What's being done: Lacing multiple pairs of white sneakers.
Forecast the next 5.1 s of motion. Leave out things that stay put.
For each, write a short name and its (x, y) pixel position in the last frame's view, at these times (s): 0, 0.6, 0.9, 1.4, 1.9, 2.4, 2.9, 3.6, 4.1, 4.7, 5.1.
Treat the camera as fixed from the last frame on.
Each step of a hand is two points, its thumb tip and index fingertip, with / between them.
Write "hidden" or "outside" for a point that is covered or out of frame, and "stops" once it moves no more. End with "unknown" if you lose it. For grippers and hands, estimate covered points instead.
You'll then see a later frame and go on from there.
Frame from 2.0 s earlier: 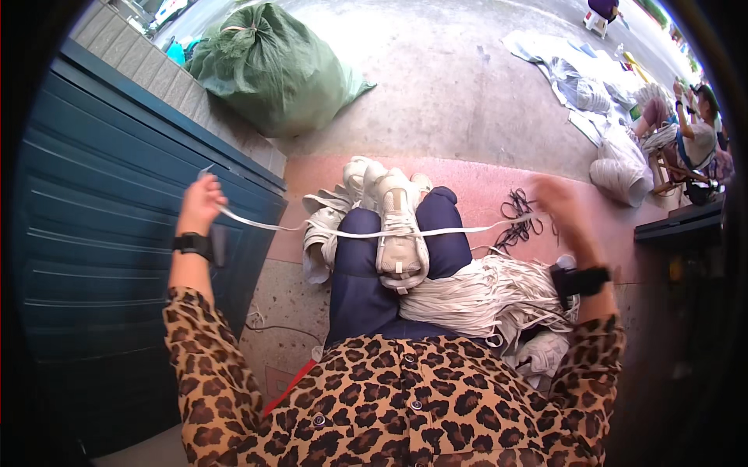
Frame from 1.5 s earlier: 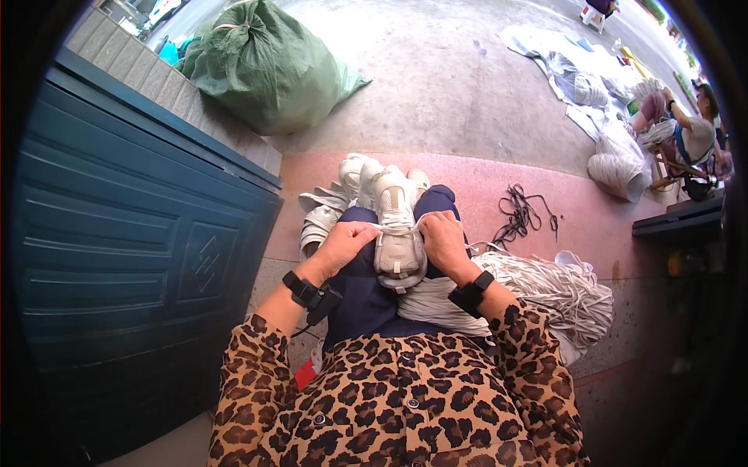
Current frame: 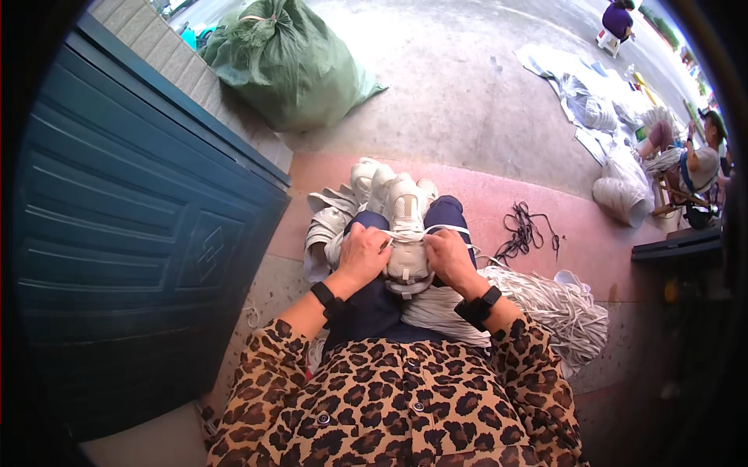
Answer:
white flat shoelace: (406, 233) (411, 224) (436, 237) (413, 236) (406, 233) stops
left hand: (392, 249)/(389, 239) (410, 215)/(404, 212) (426, 231)/(423, 224) (392, 247)/(391, 244) (397, 204)/(399, 206) (392, 237)/(394, 232) (401, 245)/(403, 241) (397, 246)/(400, 243) stops
right hand: (427, 246)/(428, 244) (426, 243)/(425, 240) (651, 146)/(633, 125) (480, 210)/(473, 198) (419, 244)/(423, 245) (416, 245)/(418, 246) (415, 243)/(412, 231) (421, 243)/(417, 234) (423, 246)/(421, 234) (416, 237)/(415, 235) (415, 241)/(414, 237)

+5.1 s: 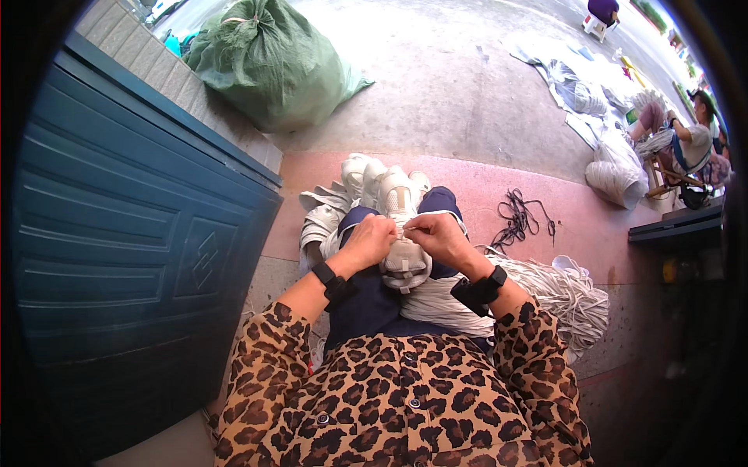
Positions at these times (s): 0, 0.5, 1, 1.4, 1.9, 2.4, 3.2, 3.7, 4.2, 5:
left hand: (393, 235)/(391, 234) (399, 233)/(406, 223) (399, 234)/(401, 219) (396, 231)/(395, 220) (378, 219)/(378, 206) (181, 229)/(181, 225) (376, 245)/(373, 242) (372, 247)/(374, 241) (383, 242)/(379, 244) (384, 226)/(377, 229)
right hand: (409, 233)/(408, 229) (406, 233)/(403, 230) (406, 227)/(403, 226) (419, 241)/(424, 237) (430, 242)/(428, 237) (592, 261)/(594, 262) (407, 243)/(402, 236) (423, 238)/(414, 224) (418, 235)/(411, 228) (438, 232)/(436, 233)

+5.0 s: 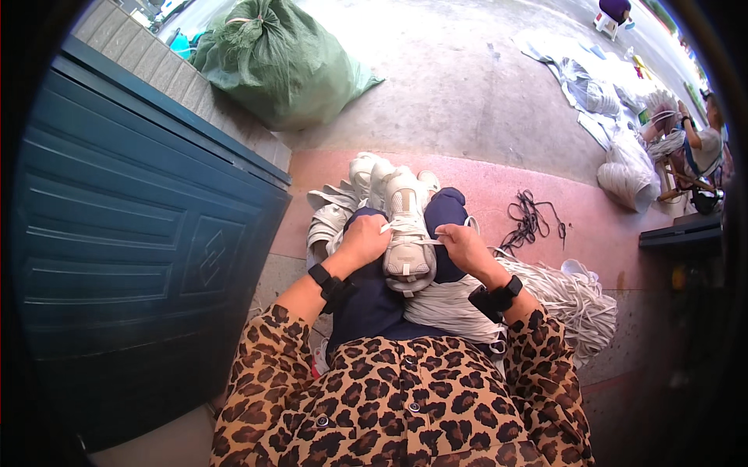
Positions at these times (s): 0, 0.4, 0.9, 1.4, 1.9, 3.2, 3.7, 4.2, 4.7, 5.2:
white flat shoelace: (408, 237) (409, 237) (404, 236) (406, 235) (409, 235) (429, 233) (427, 217) (441, 238) (409, 231) (402, 229)
left hand: (389, 227)/(382, 230) (384, 233)/(381, 233) (355, 205)/(349, 217) (194, 153)/(199, 156) (379, 250)/(377, 250) (427, 211)/(426, 204) (430, 209)/(425, 195) (386, 218)/(395, 208) (373, 237)/(374, 236) (380, 239)/(368, 235)
right hand: (443, 235)/(442, 235) (472, 242)/(470, 239) (460, 249)/(458, 242) (438, 239)/(437, 239) (434, 237)/(437, 233) (429, 248)/(431, 242) (425, 244)/(420, 236) (675, 163)/(662, 149) (482, 202)/(480, 199) (395, 249)/(399, 246)

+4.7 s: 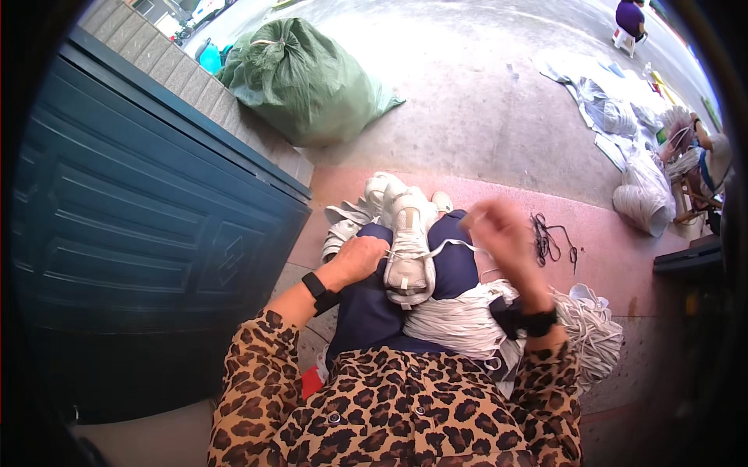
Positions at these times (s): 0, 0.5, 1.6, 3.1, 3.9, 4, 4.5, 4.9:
left hand: (381, 253)/(382, 252) (387, 255)/(376, 251) (366, 243)/(369, 240) (376, 261)/(373, 259) (388, 271)/(388, 272) (394, 275)/(388, 271) (397, 263)/(393, 258) (412, 258)/(410, 256)
right hand: (474, 224)/(473, 222) (399, 265)/(404, 263) (457, 225)/(460, 240) (439, 262)/(438, 262) (436, 271)/(442, 271) (426, 278)/(436, 274) (427, 274)/(429, 269) (431, 274)/(433, 270)

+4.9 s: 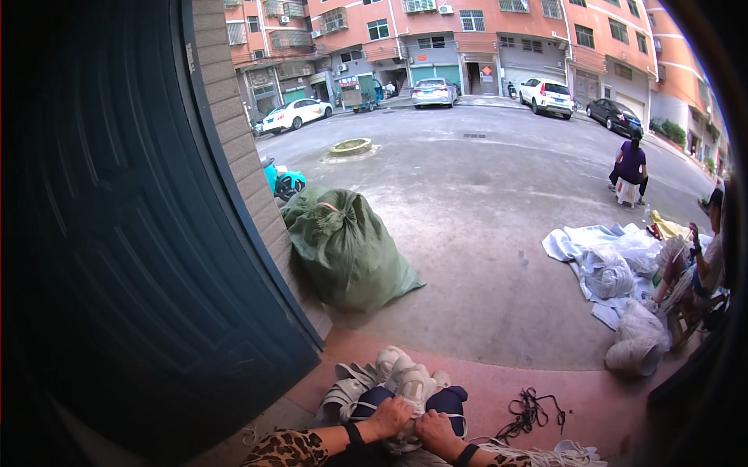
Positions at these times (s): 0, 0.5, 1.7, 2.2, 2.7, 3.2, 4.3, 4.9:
white flat shoelace: (415, 409) (422, 405) (406, 415) (408, 392) (407, 416) (407, 417) (413, 418) (414, 420)
left hand: (407, 417)/(406, 415) (424, 406)/(423, 408) (382, 415)/(383, 414) (417, 413)/(422, 418) (366, 392)/(372, 395) (378, 419)/(377, 421) (396, 429)/(393, 428) (364, 391)/(357, 386)
right hand: (420, 431)/(423, 428) (449, 396)/(443, 391) (399, 430)/(404, 430) (429, 345)/(419, 354) (435, 431)/(434, 434) (432, 430)/(432, 431) (428, 433)/(428, 431) (457, 405)/(462, 396)

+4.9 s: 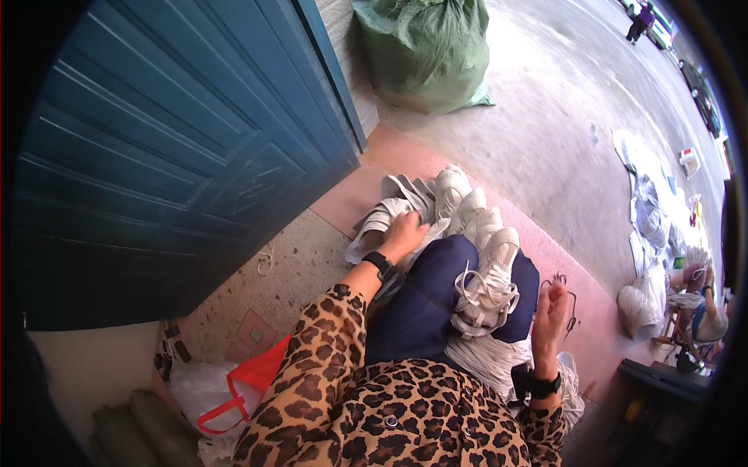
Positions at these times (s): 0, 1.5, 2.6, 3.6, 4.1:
white sneaker upper: (380, 230) (489, 304) (482, 278) (473, 283) (473, 283)
white flat shoelace: hidden hidden hidden (502, 344) (583, 304)
left hand: (426, 228)/(416, 217) (452, 314)/(448, 292) (455, 300)/(450, 283) (486, 353)/(485, 346) (559, 310)/(553, 311)
right hand: (543, 294)/(549, 284) (514, 316)/(506, 309) (483, 309)/(492, 300) (510, 356)/(511, 351) (610, 309)/(592, 312)

